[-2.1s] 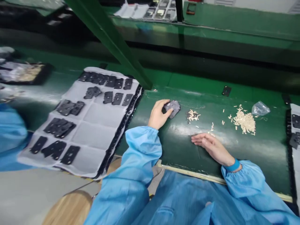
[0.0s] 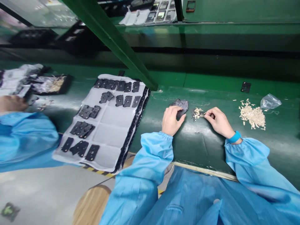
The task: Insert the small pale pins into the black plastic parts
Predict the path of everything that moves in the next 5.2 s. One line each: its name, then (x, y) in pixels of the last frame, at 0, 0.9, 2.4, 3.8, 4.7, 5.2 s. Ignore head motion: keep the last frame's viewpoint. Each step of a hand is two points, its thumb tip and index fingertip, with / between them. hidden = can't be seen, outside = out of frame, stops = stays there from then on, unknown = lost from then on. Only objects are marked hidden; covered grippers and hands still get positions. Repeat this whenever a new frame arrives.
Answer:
small dark pin with pale backing: (203, 114) (217, 120) (218, 118) (215, 124) (216, 125) (216, 126)
left hand: (185, 115)/(183, 110) (217, 117)/(217, 119) (217, 119)/(216, 120) (209, 113)/(209, 113) (217, 130)/(215, 119) (217, 129)/(214, 117)
right hand: (205, 116)/(206, 117) (218, 120)/(218, 122) (219, 120)/(220, 121) (216, 121)/(215, 124) (217, 127)/(217, 132) (217, 129)/(218, 132)

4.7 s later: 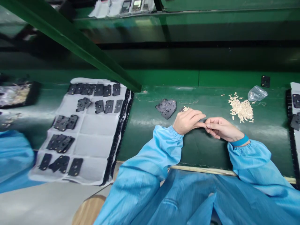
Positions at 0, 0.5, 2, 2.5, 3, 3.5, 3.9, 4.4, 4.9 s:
black plastic plate: hidden hidden (168, 113) (195, 113) (206, 110) (201, 113) (201, 113) (202, 114) (199, 111)
small dark pin with pale backing: (205, 123) (206, 124) (208, 118) (210, 107) (213, 103) (207, 105) (207, 105) (208, 106) (213, 104)
left hand: (207, 128)/(204, 116) (207, 127)/(203, 115) (166, 116)/(165, 113) (192, 117)/(192, 117) (203, 117)/(205, 113) (201, 113)/(201, 110) (201, 114)/(201, 111) (201, 115)/(202, 111) (199, 112)/(200, 112)
right hand: (206, 125)/(208, 129) (206, 127)/(209, 129) (208, 117)/(210, 119) (212, 112)/(212, 110) (209, 114)/(213, 106) (206, 116)/(209, 107) (206, 115)/(209, 108) (206, 116)/(210, 109) (211, 112)/(214, 108)

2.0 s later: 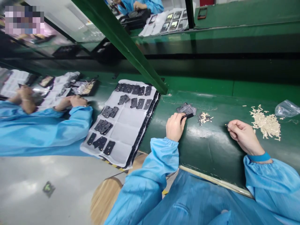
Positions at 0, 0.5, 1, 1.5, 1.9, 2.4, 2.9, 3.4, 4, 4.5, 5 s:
black plastic plate: (187, 116) (214, 119) (225, 118) (220, 120) (220, 120) (220, 121) (218, 118) stops
small dark pin with pale backing: (226, 126) (230, 115) (233, 112) (227, 113) (227, 113) (227, 114) (233, 113) (223, 127) stops
left hand: (184, 118)/(184, 115) (210, 122)/(210, 122) (222, 124)/(223, 121) (220, 119)/(219, 117) (219, 120)/(220, 118) (219, 122)/(220, 119) (217, 119)/(218, 119) (219, 120)/(215, 121) stops
right hand: (227, 124)/(228, 128) (232, 121)/(232, 119) (228, 122)/(233, 115) (224, 123)/(228, 115) (225, 123)/(228, 116) (225, 123)/(229, 117) (231, 120)/(233, 117) (223, 128)/(224, 130) stops

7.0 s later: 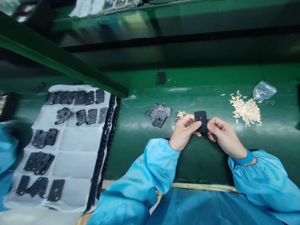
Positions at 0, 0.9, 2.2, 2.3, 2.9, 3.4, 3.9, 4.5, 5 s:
black plastic plate: (201, 122) (192, 119) (199, 121) (198, 121) (197, 123) (197, 125) (196, 122) (200, 125) (197, 129)
left hand: (203, 123)/(199, 121) (199, 118)/(193, 114) (200, 120)/(195, 119) (200, 120)/(195, 120) (203, 123)/(198, 111) (202, 123)/(198, 118) (201, 123)/(197, 117) (203, 125)/(197, 121) (202, 126)/(195, 123)
right hand: (206, 123)/(209, 131) (210, 126)/(211, 122) (208, 129)/(209, 130) (208, 129)/(209, 130) (211, 127)/(212, 128) (212, 127)/(212, 128) (211, 128)/(209, 126) (203, 135)/(206, 120) (207, 136)/(209, 128)

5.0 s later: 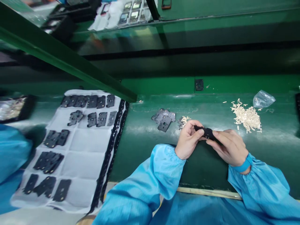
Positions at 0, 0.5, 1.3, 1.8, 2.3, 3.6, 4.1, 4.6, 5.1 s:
black plastic plate: (205, 133) (204, 138) (200, 134) (200, 133) (240, 77) stops
left hand: (205, 131)/(198, 128) (205, 132)/(202, 130) (206, 131)/(204, 126) (206, 130)/(206, 123) (182, 111)/(185, 111) (188, 118)/(190, 118) (194, 124)/(198, 120) (190, 120)/(193, 117) (196, 125)/(202, 121)
right hand: (209, 140)/(212, 133) (208, 140)/(208, 133) (211, 126)/(212, 130) (210, 130)/(213, 131) (206, 123)/(208, 121) (195, 121)/(195, 122) (201, 123)/(202, 125) (196, 122)/(197, 123) (203, 125)/(204, 127)

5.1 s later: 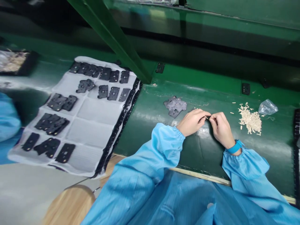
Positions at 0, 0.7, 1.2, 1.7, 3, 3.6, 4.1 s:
small dark pin with pale backing: (208, 117) (212, 121) (213, 123) (212, 122) (212, 121) (211, 122) (214, 121)
left hand: (204, 118)/(210, 116) (209, 116)/(210, 122) (213, 122)/(209, 125) (212, 124)/(207, 125) (210, 120)/(209, 121) (207, 121)/(208, 122) (210, 121)/(212, 121)

